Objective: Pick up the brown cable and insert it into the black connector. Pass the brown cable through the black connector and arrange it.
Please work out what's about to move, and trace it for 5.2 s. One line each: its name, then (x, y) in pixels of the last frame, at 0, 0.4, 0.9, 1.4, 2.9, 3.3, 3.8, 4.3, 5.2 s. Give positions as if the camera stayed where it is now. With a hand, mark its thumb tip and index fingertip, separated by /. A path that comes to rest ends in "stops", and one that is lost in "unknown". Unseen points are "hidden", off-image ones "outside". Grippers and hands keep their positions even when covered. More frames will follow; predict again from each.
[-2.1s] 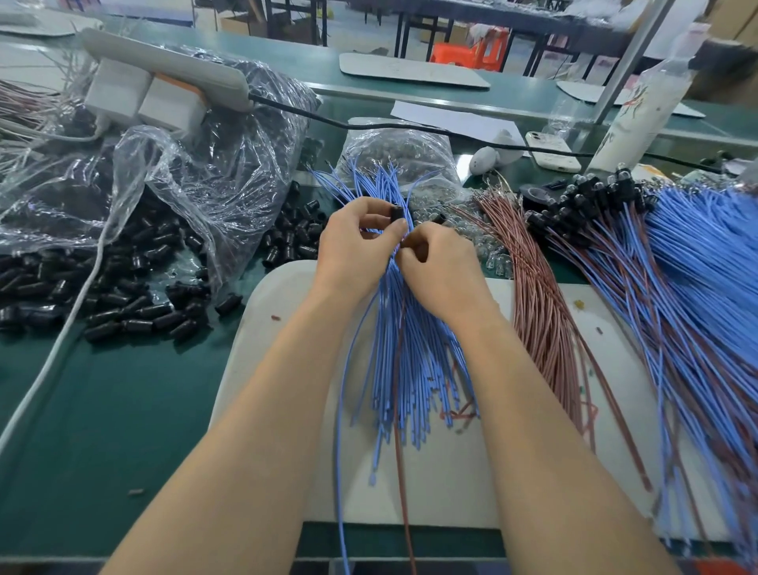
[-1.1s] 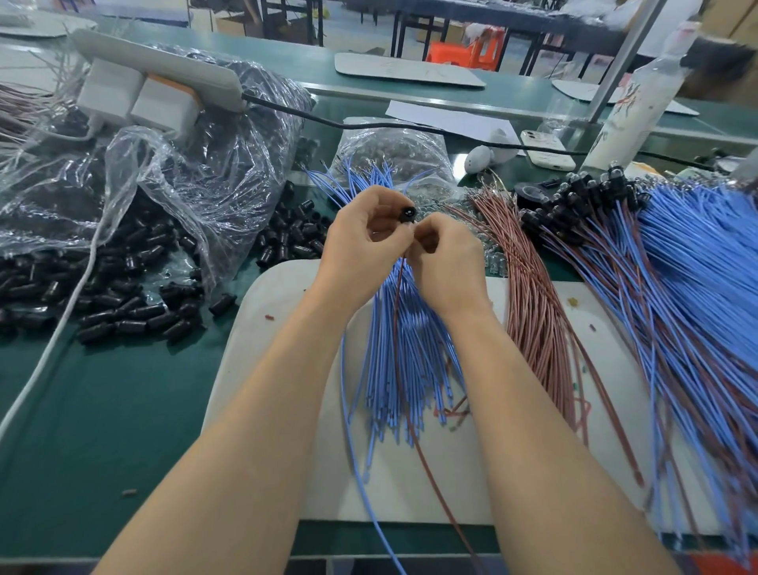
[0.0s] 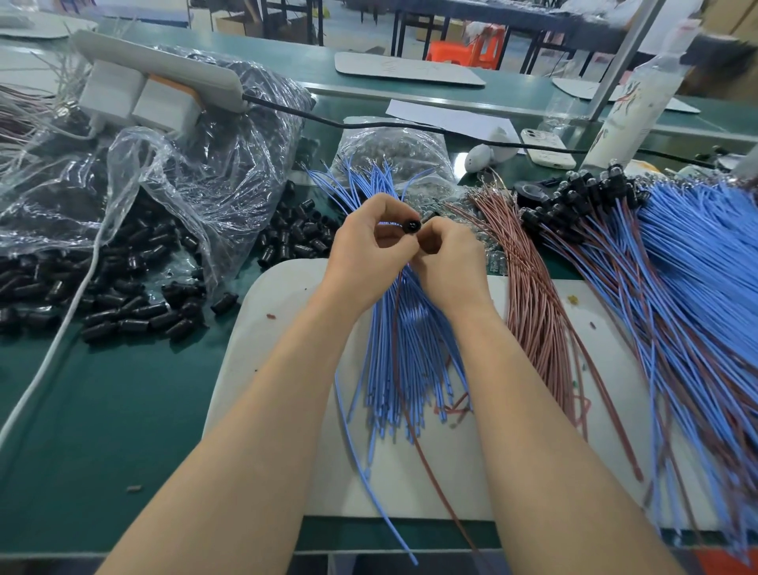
black connector: (411, 225) (402, 217) (420, 202) (415, 210) (423, 219) (420, 218) (416, 230) stops
brown cable: (416, 439) (421, 435) (424, 431) (421, 435) (399, 441) stops
blue cable: (343, 421) (338, 423) (319, 470) (316, 481) (325, 417) (324, 419) (324, 420) (323, 433) (325, 435)
left hand: (407, 241)/(419, 222) (395, 227)/(408, 212) (396, 228)/(404, 231) (400, 224)/(405, 231) (409, 231)/(417, 243) (403, 232)/(413, 245) (403, 231)/(410, 246) (400, 231)/(407, 241) (398, 228)/(404, 236)
right hand: (408, 245)/(406, 246) (414, 224)/(408, 206) (416, 208)/(422, 197) (411, 214)/(412, 209) (439, 202)/(432, 203) (427, 203)/(428, 201) (414, 214)/(423, 208) (412, 221)/(427, 199) (410, 218)/(431, 205)

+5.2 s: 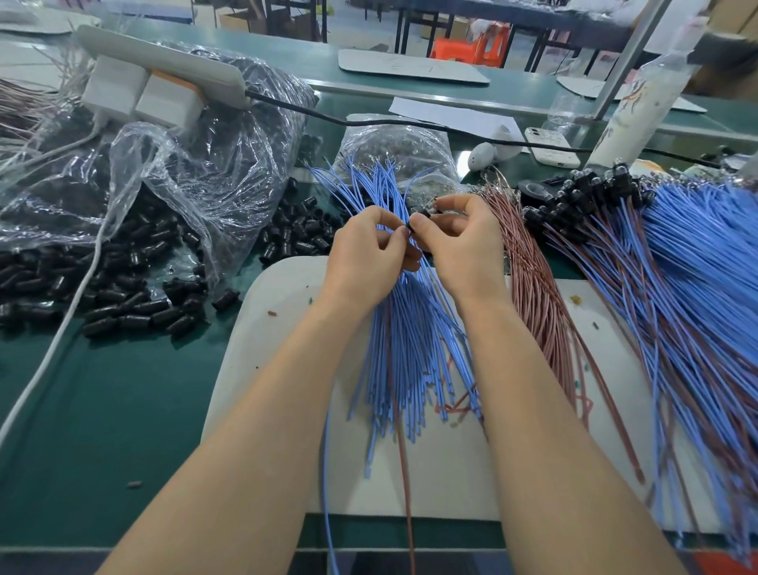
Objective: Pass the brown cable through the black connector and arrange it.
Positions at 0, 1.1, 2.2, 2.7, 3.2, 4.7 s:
black connector: (413, 230) (420, 215) (412, 206) (413, 211) (410, 215) (400, 205)
brown cable: (402, 441) (400, 443) (410, 439) (415, 439) (418, 436) (408, 432)
blue cable: (326, 433) (305, 532) (328, 443) (329, 437) (328, 441) (324, 441)
left hand: (400, 227)/(406, 235) (420, 227)/(420, 217) (415, 221)/(417, 205) (417, 223)/(420, 208) (414, 227)/(419, 212) (404, 217)/(410, 201)
right hand: (412, 216)/(434, 203) (418, 211)/(428, 201) (413, 237)/(399, 237) (419, 228)/(409, 231) (414, 235)/(404, 234) (431, 233)/(424, 216)

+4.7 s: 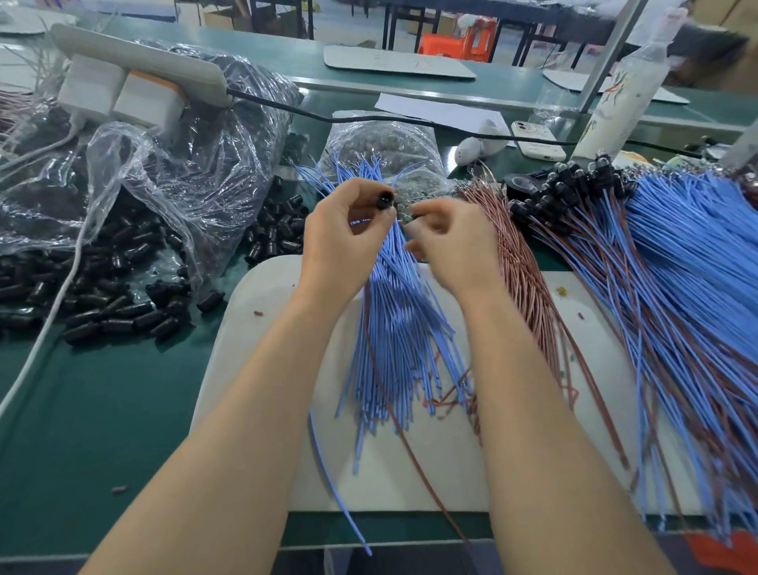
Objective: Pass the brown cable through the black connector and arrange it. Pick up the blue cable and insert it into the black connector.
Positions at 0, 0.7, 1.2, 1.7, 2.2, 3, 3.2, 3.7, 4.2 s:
black connector: (385, 200) (387, 207) (389, 208) (388, 208) (388, 211) (391, 214) (395, 216) (408, 226) (402, 227)
brown cable: (398, 427) (393, 418) (395, 422) (397, 424) (397, 427) (391, 424) (387, 425) (382, 422) (378, 422)
blue cable: (314, 439) (315, 444) (317, 442) (318, 443) (318, 439) (309, 493) (307, 498) (301, 517) (300, 522)
left hand: (389, 213)/(394, 196) (390, 214)/(396, 202) (390, 215)/(396, 203) (391, 215)/(397, 204) (389, 218)/(395, 206) (390, 222)/(401, 206) (398, 220)/(402, 206) (411, 229)/(410, 224) (406, 231)/(407, 230)
right hand: (417, 228)/(410, 211) (461, 232)/(450, 215) (467, 250)/(457, 231) (446, 242)/(442, 220) (448, 226)/(451, 219) (409, 202)/(405, 200) (414, 203)/(412, 200) (420, 210)/(418, 205) (413, 215)/(413, 213)

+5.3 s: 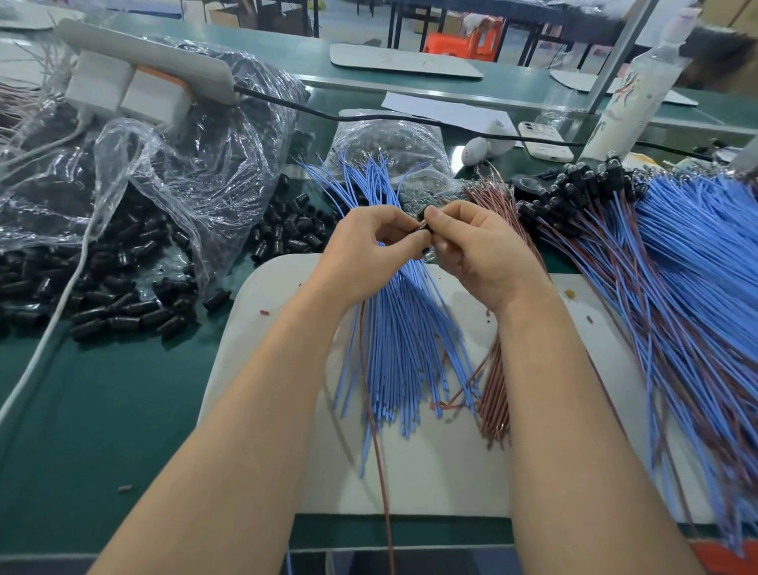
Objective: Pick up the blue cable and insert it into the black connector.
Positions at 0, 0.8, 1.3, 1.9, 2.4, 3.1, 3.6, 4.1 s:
black connector: (420, 229) (395, 259) (409, 219) (394, 220) (390, 208) (386, 210) (401, 220) (413, 228)
brown cable: (373, 427) (338, 419) (344, 413) (341, 416) (346, 414) stops
blue cable: (288, 560) (281, 552) (294, 556) (311, 498) (322, 459) (324, 468) (312, 502) (301, 524)
small clear bulb: hidden hidden hidden hidden hidden (398, 208) (414, 215) hidden
left hand: (426, 233)/(423, 236) (405, 253)/(397, 260) (414, 232)/(401, 215) (399, 224)/(389, 233) (380, 215)/(382, 217) (380, 208)/(378, 218) (390, 222)/(389, 220) (404, 235)/(408, 230)
right hand: (423, 210)/(435, 225) (486, 189)/(485, 207) (411, 199)/(415, 212) (395, 206)/(407, 216) (428, 196)/(418, 183) (409, 200)/(407, 199) (418, 207)/(414, 208) (424, 219)/(423, 215)

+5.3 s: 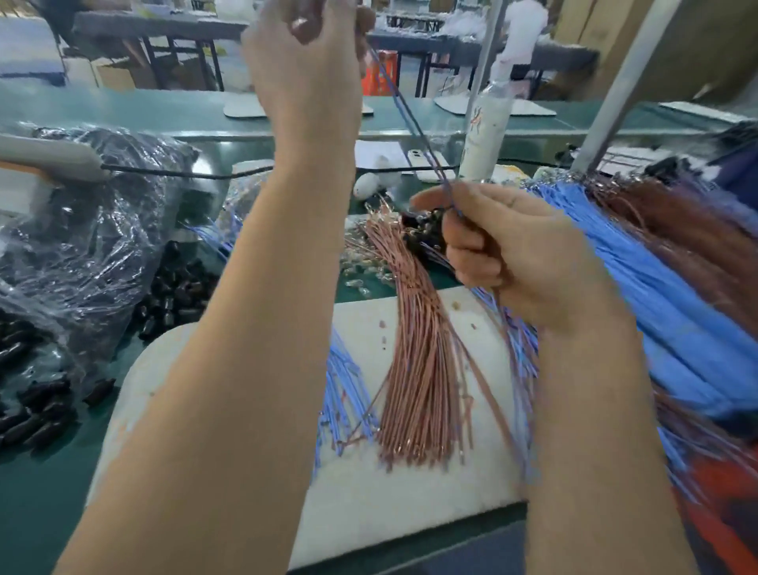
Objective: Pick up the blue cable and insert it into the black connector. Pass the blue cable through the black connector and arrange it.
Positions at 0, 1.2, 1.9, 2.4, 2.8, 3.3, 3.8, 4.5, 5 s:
black connector: hidden hidden hidden hidden (200, 265) (223, 262) (246, 259) (247, 253) (270, 262)
blue cable: hidden hidden hidden hidden hidden hidden (349, 354) (359, 208) (391, 207)
left hand: (348, 1)/(361, 16) (151, 194)/(149, 194) (116, 220)/(121, 213) (121, 223)/(125, 219) (124, 228)/(128, 219) (311, 257)/(311, 255) (242, 252)/(252, 262) (256, 259)/(246, 254) (274, 267)/(269, 258)
right hand: (452, 185)/(418, 207) (261, 269)/(241, 261) (203, 284)/(188, 278) (188, 303)/(185, 281) (181, 268)/(194, 252) (300, 238)/(307, 263) (294, 310)/(313, 321) (343, 225)/(340, 223) (326, 213)/(322, 218)

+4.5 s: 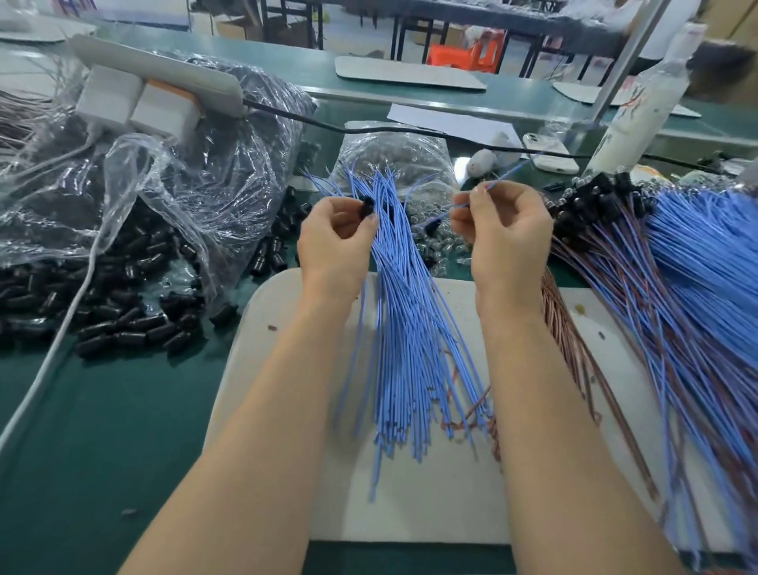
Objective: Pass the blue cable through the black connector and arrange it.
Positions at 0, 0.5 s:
black connector: (366, 207) (386, 221)
blue cable: (503, 175) (548, 179)
left hand: (373, 216)/(365, 208) (389, 227)/(387, 216)
right hand: (478, 193)/(477, 189) (471, 174)/(468, 178)

